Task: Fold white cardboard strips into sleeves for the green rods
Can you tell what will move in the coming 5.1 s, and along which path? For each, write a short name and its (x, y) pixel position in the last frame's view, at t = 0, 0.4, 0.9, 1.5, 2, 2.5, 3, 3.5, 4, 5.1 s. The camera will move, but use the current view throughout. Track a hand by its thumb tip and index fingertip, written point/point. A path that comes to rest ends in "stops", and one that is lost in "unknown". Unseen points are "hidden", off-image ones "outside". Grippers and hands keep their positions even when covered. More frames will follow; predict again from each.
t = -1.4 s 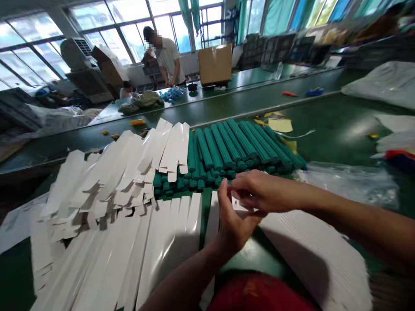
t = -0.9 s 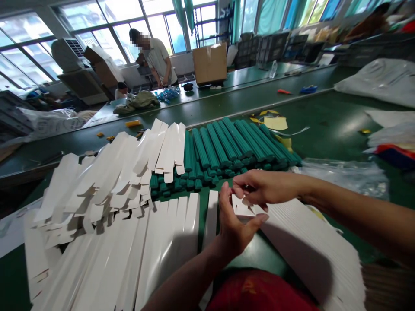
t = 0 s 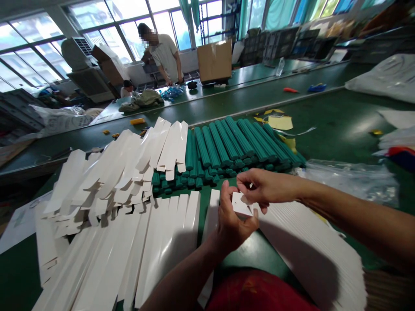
white cardboard sleeve: (241, 205) (239, 205) (241, 209) (223, 233) (208, 212) stops
white cardboard sleeve: hidden hidden hidden hidden (243, 215) (238, 195) (230, 175) (243, 182) (237, 185) (230, 190)
left hand: (251, 210)/(226, 183) (248, 211)/(227, 187) (247, 209)/(232, 192) (237, 235)/(239, 212) (244, 201)/(233, 189) (245, 182)/(232, 176) (242, 176)/(225, 164) (251, 189)/(232, 168) (237, 178)/(228, 170) (230, 172)/(227, 157)
right hand: (244, 204)/(249, 194) (238, 203)/(247, 197) (245, 192)/(250, 196) (271, 219)/(274, 216) (240, 224)/(240, 220) (229, 215)/(229, 191) (227, 203)/(228, 187) (246, 178)/(245, 182) (243, 181)/(236, 168) (231, 170)/(230, 166)

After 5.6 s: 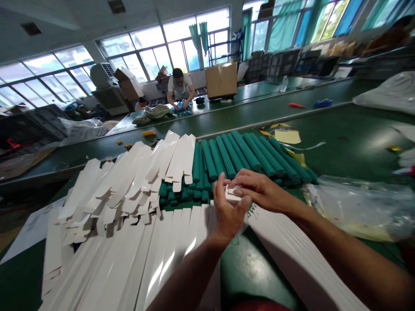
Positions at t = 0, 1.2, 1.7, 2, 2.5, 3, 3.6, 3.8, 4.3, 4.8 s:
white cardboard sleeve: (235, 199) (244, 206) (248, 210) (245, 210) (180, 258) (179, 245) stops
white cardboard sleeve: hidden hidden hidden hidden hidden (263, 235) (249, 210) (246, 214) (244, 213) (254, 218)
left hand: (247, 194)/(223, 175) (262, 210)/(226, 183) (264, 215)/(227, 187) (260, 210)/(225, 186) (210, 206)/(195, 187) (266, 220)/(254, 212) (261, 205)/(245, 191) (257, 200)/(240, 188) (251, 196)/(227, 184) (252, 213)/(244, 191)
right hand: (236, 190)/(231, 193) (242, 204)/(247, 205) (253, 206)/(252, 200) (238, 192)/(251, 196) (284, 245)/(285, 241) (264, 236)/(266, 241) (238, 230)/(237, 208) (247, 247)/(239, 228) (263, 222)/(258, 188) (264, 213)/(257, 213)

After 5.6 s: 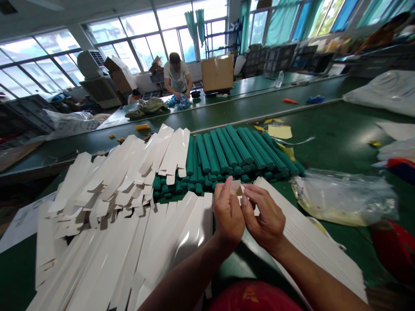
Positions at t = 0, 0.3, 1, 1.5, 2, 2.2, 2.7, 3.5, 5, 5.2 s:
white cardboard sleeve: (238, 197) (237, 207) (246, 229) (250, 216) (243, 216) (241, 217) (237, 210) (164, 229) stops
white cardboard sleeve: hidden hidden hidden hidden hidden hidden hidden (267, 239) (227, 195) (230, 184)
left hand: (231, 190)/(232, 177) (228, 187)/(230, 175) (254, 219)/(228, 191) (262, 223)/(236, 181) (251, 222)/(228, 187) (256, 221)/(227, 187) (252, 221)/(222, 188) unknown
right hand: (245, 200)/(242, 193) (242, 193)/(241, 196) (244, 204)/(239, 207) (255, 216)/(244, 209) (251, 213)/(245, 207) (245, 211)/(245, 214) (232, 196)/(241, 198) (262, 228)/(264, 227) (251, 203)/(248, 183) (231, 194)/(233, 173)

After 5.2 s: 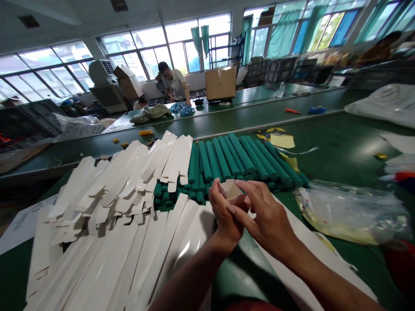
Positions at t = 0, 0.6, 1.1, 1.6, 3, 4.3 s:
white cardboard sleeve: (233, 195) (232, 199) (237, 203) (234, 203) (227, 205) (229, 210)
left hand: (243, 197)/(217, 183) (231, 202)/(227, 183) (229, 209)/(229, 189) (228, 201)/(228, 193) (223, 195)/(225, 191) (247, 217)/(215, 191)
right hand: (235, 206)/(237, 184) (237, 199)/(243, 206) (243, 203)/(244, 209) (241, 208)/(235, 197) (232, 199)/(226, 199) (234, 207)/(230, 201)

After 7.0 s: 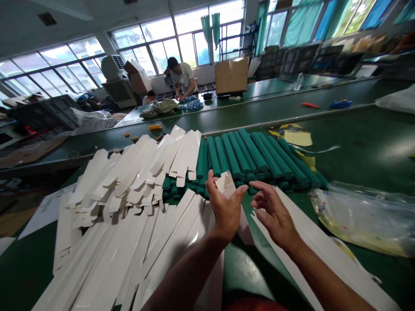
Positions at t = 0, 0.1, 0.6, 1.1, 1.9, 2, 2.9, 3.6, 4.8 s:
white cardboard sleeve: (236, 207) (231, 192) (255, 201) (256, 203) (251, 199) (250, 199) (255, 203) (260, 205) (267, 221)
left hand: (242, 185)/(211, 173) (241, 186)/(215, 174) (255, 215)/(252, 191) (249, 207)/(250, 197) (243, 192)/(238, 174) (249, 192)/(239, 173) (245, 195)/(248, 196) (272, 209)/(248, 189) (277, 228)/(248, 199)
right hand: (252, 208)/(249, 185) (239, 209)/(238, 185) (260, 186)/(253, 184) (266, 189)/(258, 182) (259, 191)/(257, 189) (260, 192)/(256, 190) (254, 192)/(254, 193) (262, 201)/(257, 202) (272, 217)/(272, 217)

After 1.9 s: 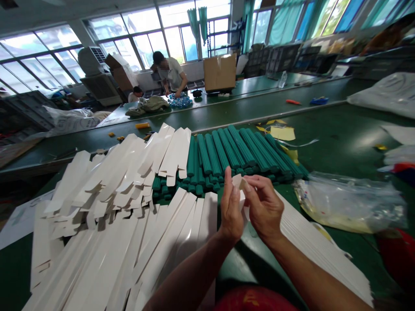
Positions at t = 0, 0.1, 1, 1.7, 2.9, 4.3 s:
white cardboard sleeve: (240, 194) (240, 193) (244, 197) (249, 198) (255, 213) (238, 207)
left hand: (232, 187)/(228, 170) (238, 187)/(228, 169) (234, 189)/(238, 190) (260, 202)/(237, 184) (265, 219)/(238, 193) (222, 199)/(229, 187)
right hand: (247, 185)/(246, 183) (248, 185)/(244, 184) (243, 186)/(243, 187) (250, 194)/(246, 196) (260, 209)/(259, 209) (233, 228)/(234, 203)

